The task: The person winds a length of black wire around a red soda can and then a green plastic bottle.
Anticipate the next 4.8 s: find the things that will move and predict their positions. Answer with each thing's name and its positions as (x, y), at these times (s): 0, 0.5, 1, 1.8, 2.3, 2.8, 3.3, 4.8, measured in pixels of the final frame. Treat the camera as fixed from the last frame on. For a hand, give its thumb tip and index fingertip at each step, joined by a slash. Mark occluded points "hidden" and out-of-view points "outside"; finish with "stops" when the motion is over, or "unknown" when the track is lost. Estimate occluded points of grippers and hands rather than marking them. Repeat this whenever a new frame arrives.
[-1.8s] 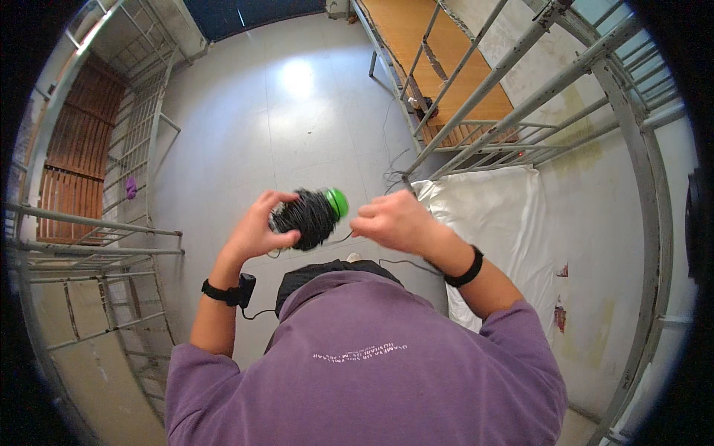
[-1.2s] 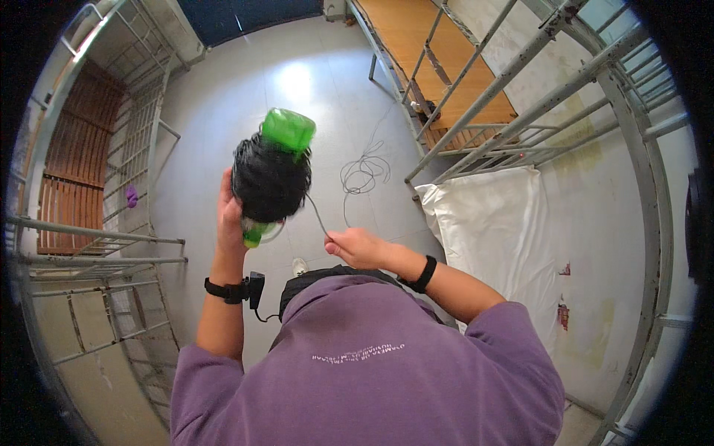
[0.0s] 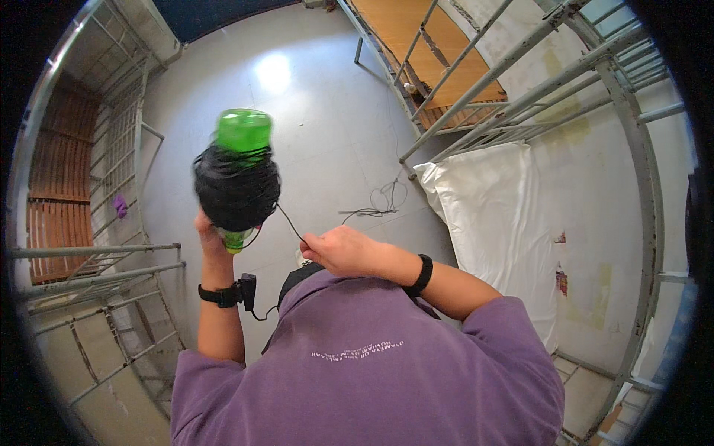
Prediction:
green plastic bottle wrapped in wire: (238, 181) (302, 212) (315, 255) (225, 185) (229, 180) (245, 164) (298, 195) (311, 250)
black wire: (300, 237) (326, 239) (342, 211) (342, 176) (351, 179) (347, 186) (350, 207) (355, 229)
left hand: (196, 219)/(220, 175) (286, 222)/(277, 189) (280, 263)/(311, 214) (177, 231)/(193, 181) (187, 226)/(209, 185) (217, 186)/(228, 152) (280, 211)/(288, 166) (286, 260)/(312, 222)
right hand: (307, 256)/(312, 248) (334, 243)/(344, 234) (329, 198)/(335, 197) (354, 190)/(350, 171) (363, 184)/(358, 172) (356, 194)/(349, 188) (359, 202)/(348, 202) (352, 212)/(337, 214)

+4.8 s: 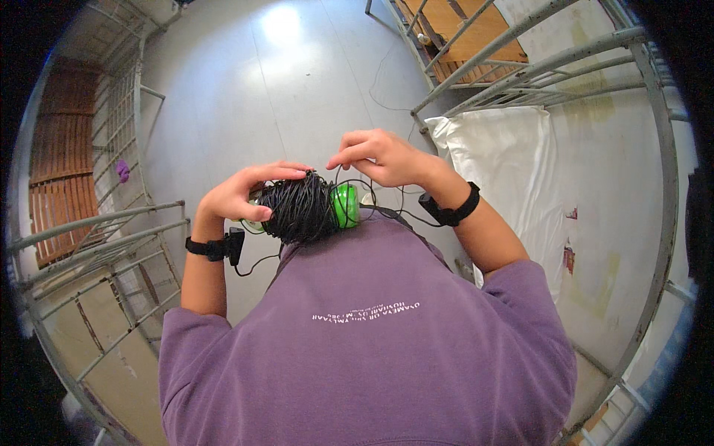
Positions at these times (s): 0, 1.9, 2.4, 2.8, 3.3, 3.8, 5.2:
green plastic bottle wrapped in wire: (302, 207) (305, 224) (300, 219) (297, 203) (295, 197) (293, 181) (241, 201)
black wire: (353, 184) (365, 207) (383, 174) (372, 158) (366, 154) (361, 164) (344, 112)
left hand: (274, 218)/(305, 176) (287, 226)/(311, 190) (283, 261)/(311, 187) (283, 234)/(295, 164) (294, 214)/(295, 163) (293, 188)/(281, 159) (184, 247)/(232, 130)
right hand: (351, 165)/(334, 168) (383, 228)/(376, 224) (345, 232)/(346, 222) (337, 193)/(325, 176) (328, 195)/(309, 171) (341, 217)/(341, 212) (350, 110)/(378, 84)

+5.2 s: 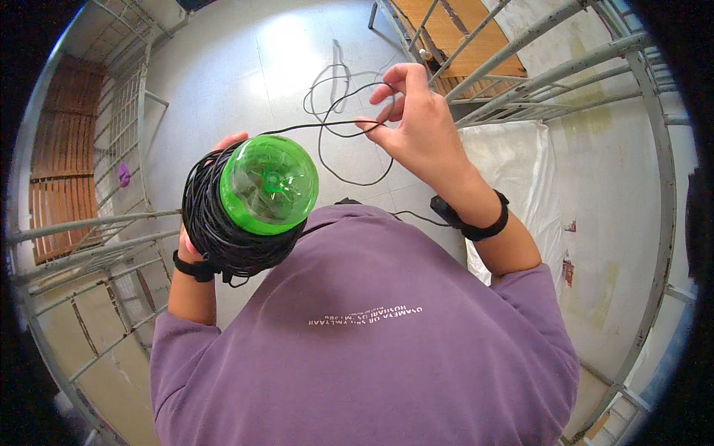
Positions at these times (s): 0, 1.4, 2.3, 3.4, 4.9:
green plastic bottle wrapped in wire: (248, 206) (312, 182) (324, 184) (408, 91) (321, 191)
black wire: (353, 123) (325, 108) (306, 168) (325, 155) (386, 195)
left hand: (189, 248)/(241, 136) (282, 195)/(292, 134) (294, 158)/(310, 144) (294, 162)/(307, 142) (272, 262)/(300, 161)
right hand: (358, 121)/(385, 96) (346, 226)/(296, 191) (339, 192)/(303, 207) (413, 124)/(428, 66) (335, 157)/(319, 140)

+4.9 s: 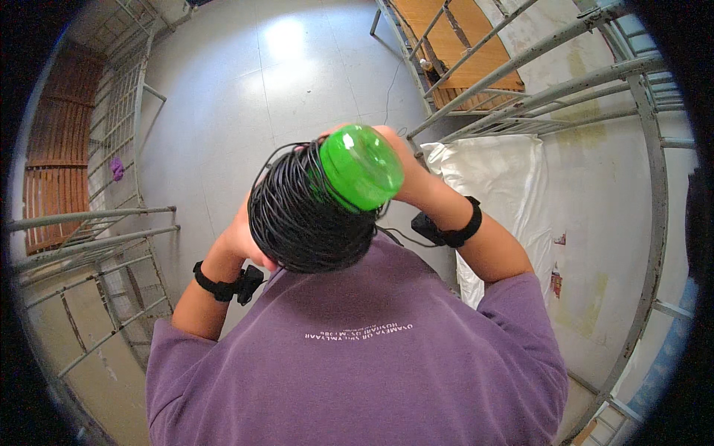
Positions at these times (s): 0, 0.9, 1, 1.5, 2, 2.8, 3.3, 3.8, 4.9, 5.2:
green plastic bottle wrapped in wire: (320, 201) (284, 177) (293, 205) (210, 172) (255, 147) (246, 201) (200, 164) (205, 170) (257, 166) (259, 159)
black wire: (385, 209) (335, 188) (334, 171) (317, 145) (319, 210) (322, 123) (325, 152) (333, 150) (344, 176) (349, 175)
left hand: (270, 270)/(300, 169) (276, 215)/(263, 135) (263, 252)/(289, 159) (178, 199)/(187, 153) (249, 189)/(220, 120) (210, 217)/(216, 177) (161, 195)/(191, 161) (162, 206)/(190, 155) (194, 199)/(235, 144) (185, 206)/(244, 136)
right hand: (335, 168)/(321, 150) (348, 186)/(359, 173) (339, 173)/(347, 155) (318, 162)/(321, 168) (329, 222)/(346, 215) (324, 160)/(323, 157) (337, 165)/(329, 145) (355, 153)/(348, 140) (340, 171)/(340, 166) (343, 172)/(353, 168)

